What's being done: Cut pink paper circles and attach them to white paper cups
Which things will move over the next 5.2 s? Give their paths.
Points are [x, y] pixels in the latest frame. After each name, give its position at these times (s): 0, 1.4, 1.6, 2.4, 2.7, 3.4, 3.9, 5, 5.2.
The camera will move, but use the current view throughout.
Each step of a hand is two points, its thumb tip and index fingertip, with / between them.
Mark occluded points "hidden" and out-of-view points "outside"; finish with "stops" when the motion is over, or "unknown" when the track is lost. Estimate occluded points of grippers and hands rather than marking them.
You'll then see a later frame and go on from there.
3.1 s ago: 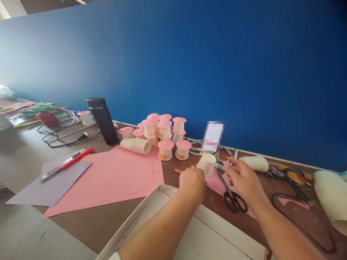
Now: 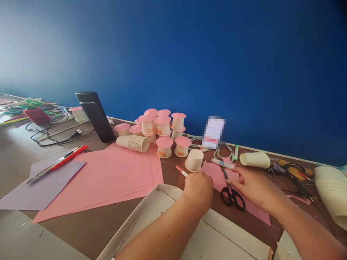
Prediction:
black-handled scissors: [230, 190] [248, 181] hidden hidden hidden hidden hidden [252, 185] [252, 185]
glue tube: [223, 164] [223, 164] [223, 164] [226, 175] [225, 169] [225, 170] [239, 171] [256, 170] [256, 170]
pink paper sheet with circular cutouts: [236, 189] [236, 189] [236, 189] [236, 189] [236, 189] [236, 189] [236, 189] [236, 189] [231, 198]
right hand: [229, 176]/[228, 170] [251, 186]/[244, 184] unknown

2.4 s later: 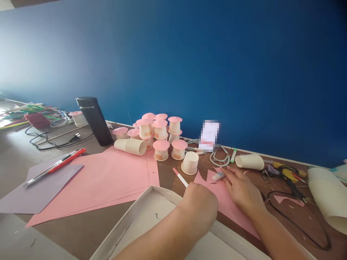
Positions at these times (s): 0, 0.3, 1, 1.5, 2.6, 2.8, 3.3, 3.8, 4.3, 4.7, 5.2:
white marker with pink cap: [182, 178] [182, 178] [182, 178] [182, 178] [178, 176] [178, 174] [174, 170] [172, 171] [169, 172] stops
glue tube: [219, 176] [218, 171] [219, 172] [234, 173] [250, 172] stops
pink paper sheet with circular cutouts: [228, 199] [228, 199] [228, 199] [228, 199] [228, 199] [222, 197] [220, 191] [220, 190] [222, 193] [222, 193] [223, 190]
left hand: [201, 215]/[203, 214] [200, 217]/[203, 216] [212, 214]/[212, 214] [211, 217]/[211, 215] [197, 206]/[199, 197] [193, 201]/[193, 194] [186, 197]/[188, 189] unknown
right hand: [227, 177]/[220, 169] [226, 176]/[224, 166] [224, 175]/[224, 169] [232, 171]/[235, 171] [231, 183]/[229, 179] [222, 194]/[221, 194] [214, 201]/[212, 195] [215, 200]/[213, 194] [212, 218]/[207, 213] [211, 212]/[209, 222] [214, 207]/[213, 192]

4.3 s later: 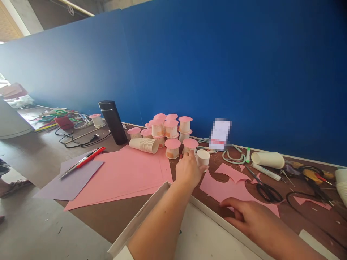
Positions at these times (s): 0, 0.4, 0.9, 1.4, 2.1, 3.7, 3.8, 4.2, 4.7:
white paper cup: [202, 159] [204, 159] [206, 159] [196, 158] [201, 160] [212, 174] [212, 176] [213, 179] [213, 179]
pink paper sheet with circular cutouts: [235, 191] [235, 191] [238, 188] [236, 191] [222, 191] stops
left hand: [206, 166]/[194, 154] [209, 162]/[197, 156] [210, 166]/[199, 159] [200, 165]/[191, 159] [204, 168]/[195, 153] [217, 184]/[207, 168] [217, 186]/[207, 168] [218, 190]/[207, 174] [217, 191]/[207, 174]
right hand: [227, 215]/[221, 211] [225, 209]/[223, 218] [228, 205]/[226, 190] [220, 212]/[217, 197] [213, 220]/[202, 197] [224, 198]/[229, 177] stops

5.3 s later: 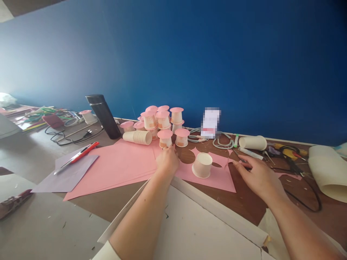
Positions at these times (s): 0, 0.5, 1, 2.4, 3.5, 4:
white marker with pink cap: [173, 147] [172, 149] [173, 149] [182, 140] [224, 159] [234, 155]
paper cup with pink circle top: [182, 137] [182, 137] [182, 137] [182, 137] [182, 137] [190, 150]
left hand: [177, 153]/[176, 151] [175, 155]/[168, 150] [172, 155]/[168, 153] [181, 146]/[178, 148] [228, 171]/[221, 168] [188, 157]/[179, 141]
right hand: [234, 160]/[237, 156] [233, 164]/[234, 159] [230, 165]/[230, 162] [229, 166]/[229, 163] [217, 176]/[218, 177] [222, 170]/[221, 167]

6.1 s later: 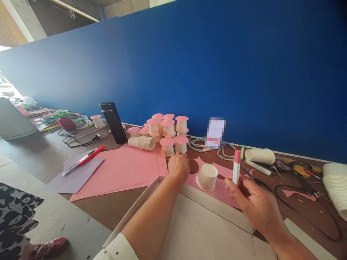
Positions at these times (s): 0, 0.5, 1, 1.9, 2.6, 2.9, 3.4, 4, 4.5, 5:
white marker with pink cap: [236, 168] [238, 164] [236, 169] [239, 169] [238, 170] [237, 170] [237, 170] [241, 168] [226, 180] [247, 187]
left hand: [187, 159]/[187, 160] [187, 163]/[188, 166] [186, 165]/[186, 164] [190, 171]/[195, 168] [205, 168]/[202, 155] [215, 185]/[205, 159] [211, 187]/[206, 161] [213, 187]/[204, 157] [213, 170]/[210, 158] [231, 184]/[224, 186]
right hand: [228, 182]/[228, 185] [233, 173]/[230, 179] [230, 177]/[228, 184] [235, 179]/[235, 190] [233, 179]/[237, 194] [233, 179]/[234, 191] [233, 179]/[234, 190] [236, 178]/[237, 188] [229, 190]/[223, 181] [243, 187]/[236, 178]

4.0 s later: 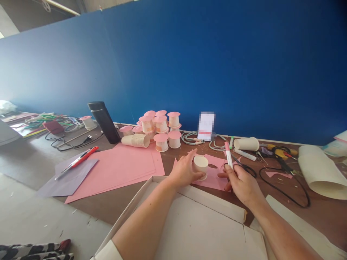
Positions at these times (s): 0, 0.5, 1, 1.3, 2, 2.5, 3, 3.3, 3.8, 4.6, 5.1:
white marker with pink cap: [229, 156] [215, 167] [233, 171] stops
left hand: [205, 175]/[196, 150] [202, 159]/[201, 149] [218, 169]/[214, 172] [223, 178]/[221, 184] [223, 179]/[220, 191] [223, 180]/[219, 189] [223, 182]/[218, 190] [223, 182]/[218, 190] [224, 183]/[217, 190] stops
right hand: [225, 165]/[226, 174] [218, 175]/[213, 169] [230, 171]/[224, 165] [225, 172]/[217, 169] [224, 171]/[214, 171] [224, 171]/[216, 176] stops

